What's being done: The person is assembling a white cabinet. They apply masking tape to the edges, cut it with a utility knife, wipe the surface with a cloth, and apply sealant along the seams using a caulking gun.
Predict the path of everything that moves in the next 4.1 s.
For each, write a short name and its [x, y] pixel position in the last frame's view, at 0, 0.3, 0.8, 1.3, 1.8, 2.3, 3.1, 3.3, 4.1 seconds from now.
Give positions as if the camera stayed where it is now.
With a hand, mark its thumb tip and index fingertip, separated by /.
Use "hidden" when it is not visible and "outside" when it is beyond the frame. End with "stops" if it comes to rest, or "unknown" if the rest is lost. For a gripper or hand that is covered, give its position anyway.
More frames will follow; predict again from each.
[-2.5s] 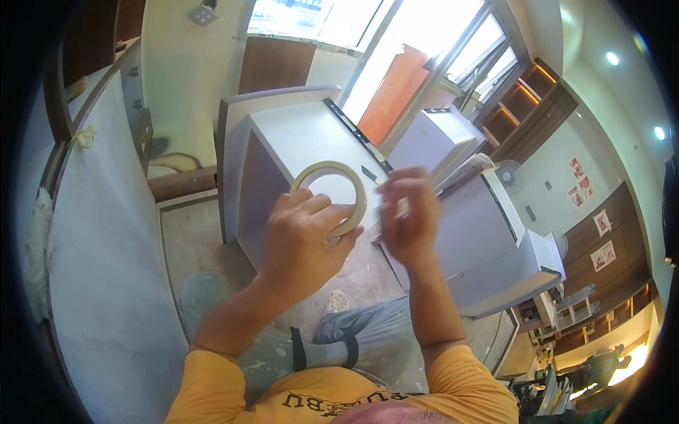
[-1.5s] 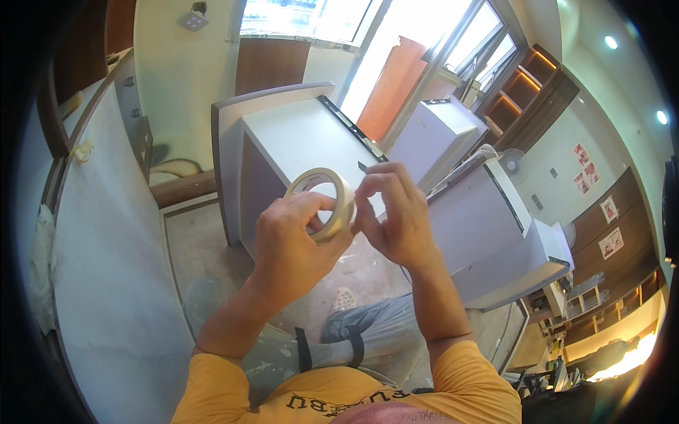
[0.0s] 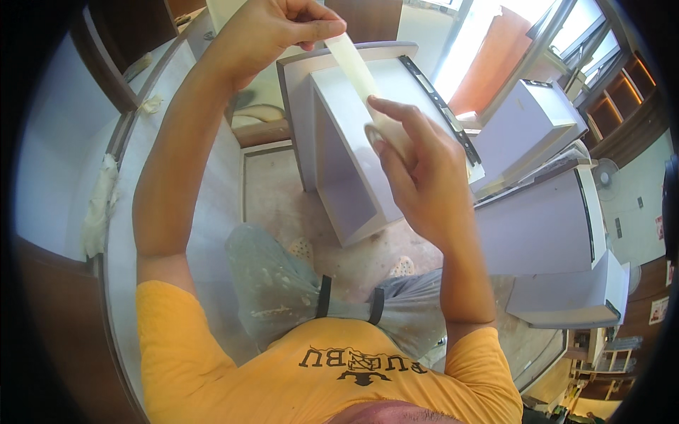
roll of cream masking tape: [390, 143] [405, 179] [435, 241] [420, 210] [420, 234] [416, 238] [410, 238] stops
left hand: [342, 32]/[337, 32] [335, 35]/[335, 36] [337, 35]/[336, 36] [320, 64]/[317, 55] [314, 61]/[305, 52] [316, 63]/[312, 59] stops
right hand: [389, 146]/[383, 107] [407, 165]/[401, 124] [443, 228]/[437, 182] [421, 213]/[416, 181] [431, 229]/[419, 200] [423, 216]/[412, 195] [419, 220]/[410, 198] [418, 218]/[410, 198] [413, 218]/[407, 198]

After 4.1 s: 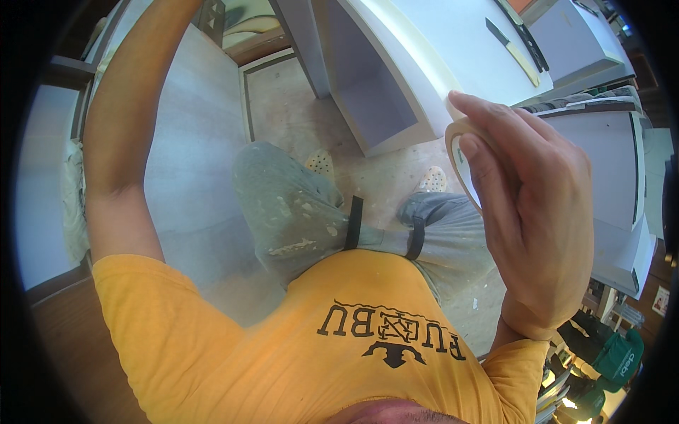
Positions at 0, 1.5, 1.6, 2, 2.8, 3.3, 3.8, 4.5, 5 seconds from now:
right hand: [482, 138]/[469, 105] [444, 186]/[441, 132] [444, 187]/[441, 132] [446, 180]/[443, 125] [480, 174]/[475, 114] [459, 173]/[454, 122] stops

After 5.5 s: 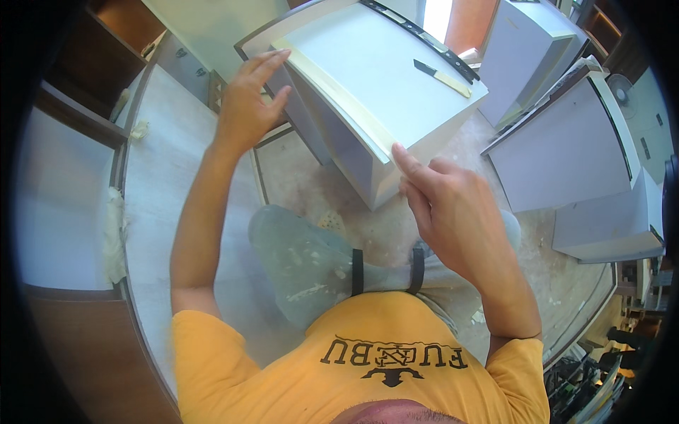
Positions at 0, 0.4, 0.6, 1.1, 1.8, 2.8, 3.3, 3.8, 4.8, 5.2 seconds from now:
roll of cream masking tape: hidden hidden [418, 188] [427, 194] [412, 201] hidden hidden hidden [412, 201] hidden
left hand: [285, 86]/[290, 50] [288, 74]/[283, 38] [283, 69]/[290, 39] [288, 65]/[287, 40] [283, 68]/[287, 40] [286, 68]/[286, 39] [286, 62]/[287, 41] [305, 72]/[311, 52] [300, 69]/[305, 49] [301, 68]/[305, 50]
right hand: [411, 185]/[399, 151] [413, 185]/[400, 152] [413, 184]/[401, 149] [424, 173]/[407, 131] [415, 192]/[393, 153] [411, 190]/[393, 151] [411, 192]/[393, 153] [411, 191]/[390, 150] [410, 187]/[391, 145] [409, 193]/[391, 154]

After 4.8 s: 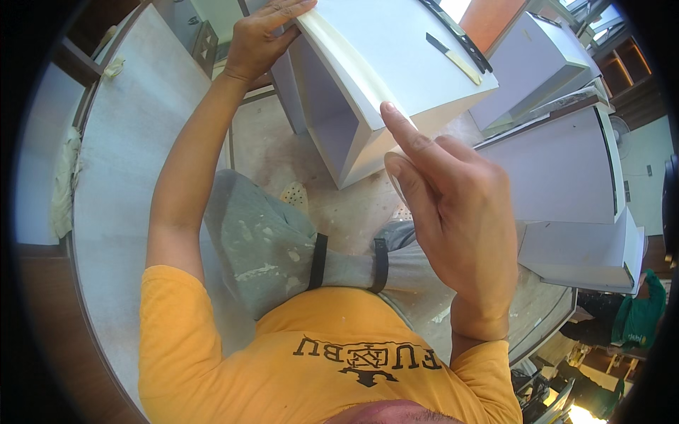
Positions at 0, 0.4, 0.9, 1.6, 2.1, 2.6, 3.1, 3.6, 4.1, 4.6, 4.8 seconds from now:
utility knife with black blade and taped handle: [453, 58] [453, 58] [453, 58] [453, 58] [453, 58] [453, 58] [453, 58] [453, 58] [453, 58] [449, 74] [444, 83]
left hand: [298, 20]/[308, 1] [298, 20]/[309, 1] [298, 21]/[309, 1] [297, 21]/[308, 1] [296, 20]/outside [333, 83]/[361, 64] [284, 18]/outside [293, 38]/[322, 1] [345, 170]/[377, 145] [369, 187]/[396, 172] [381, 187]/[406, 175]
right hand: [400, 162]/[388, 109] [396, 171]/[383, 122] [397, 173]/[383, 123] [395, 176]/[382, 122] [390, 175]/[383, 123] [378, 173]/[374, 124] [377, 171]/[378, 119] [375, 175]/[374, 124] [429, 148]/[457, 97] [466, 97]/[456, 78] [466, 101]/[453, 83]

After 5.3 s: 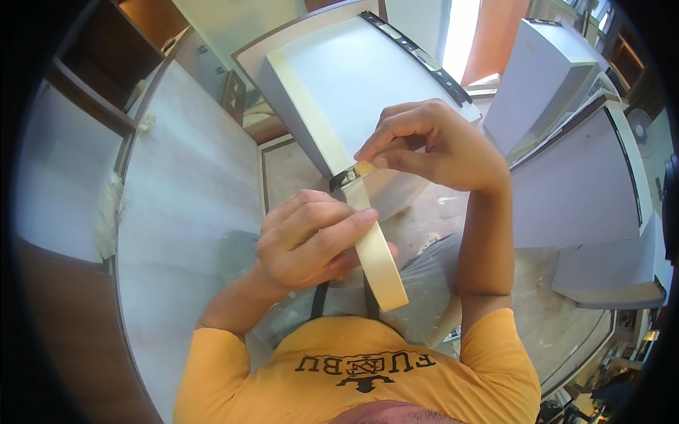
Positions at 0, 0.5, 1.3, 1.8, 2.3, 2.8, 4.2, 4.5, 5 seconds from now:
roll of cream masking tape: [380, 263] [391, 257] [393, 263] [393, 268] [394, 269] [392, 270] [402, 296] [335, 270] [207, 143]
utility knife with black blade and taped handle: [358, 172] [372, 171] [364, 171] [365, 172] [367, 172] [370, 175] [371, 190] [418, 136] [422, 87]
left hand: [385, 244]/[378, 212] [378, 250]/[385, 231] [373, 245]/[383, 225] [385, 252]/[382, 221] [383, 251]/[383, 225] [381, 249]/[383, 225] [389, 274]/[396, 255] [318, 230]/[319, 206] [191, 137]/[192, 117]
right hand: [383, 162]/[365, 157] [408, 173]/[385, 160] [403, 167]/[383, 160] [397, 174]/[378, 161] [390, 176]/[385, 171] [395, 176]/[387, 170] [407, 184]/[395, 188] [443, 147]/[434, 124] [441, 105]/[433, 95]

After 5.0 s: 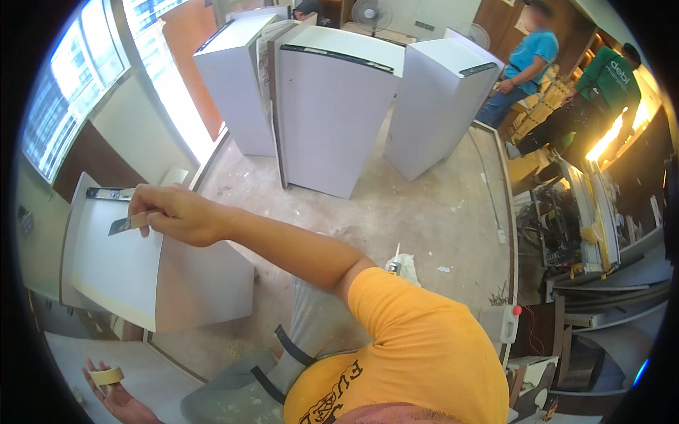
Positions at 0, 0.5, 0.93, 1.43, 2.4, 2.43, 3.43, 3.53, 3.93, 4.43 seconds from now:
roll of cream masking tape: [106, 375] [91, 348] [80, 324] [80, 318] [84, 326] [83, 326] [87, 330] stops
utility knife with black blade and taped handle: [129, 223] [101, 254] [76, 245] [75, 253] [74, 264] [73, 264] [73, 258] [74, 255] [74, 255] [73, 264]
right hand: [147, 219]/[140, 218] [118, 251]/[112, 241] [72, 241]/[83, 240] [76, 239]/[70, 246] [75, 248]/[68, 262] [74, 249]/[68, 263] [74, 243]/[68, 255] [74, 240]/[69, 253] [74, 239]/[69, 252] [76, 245]/[69, 262]

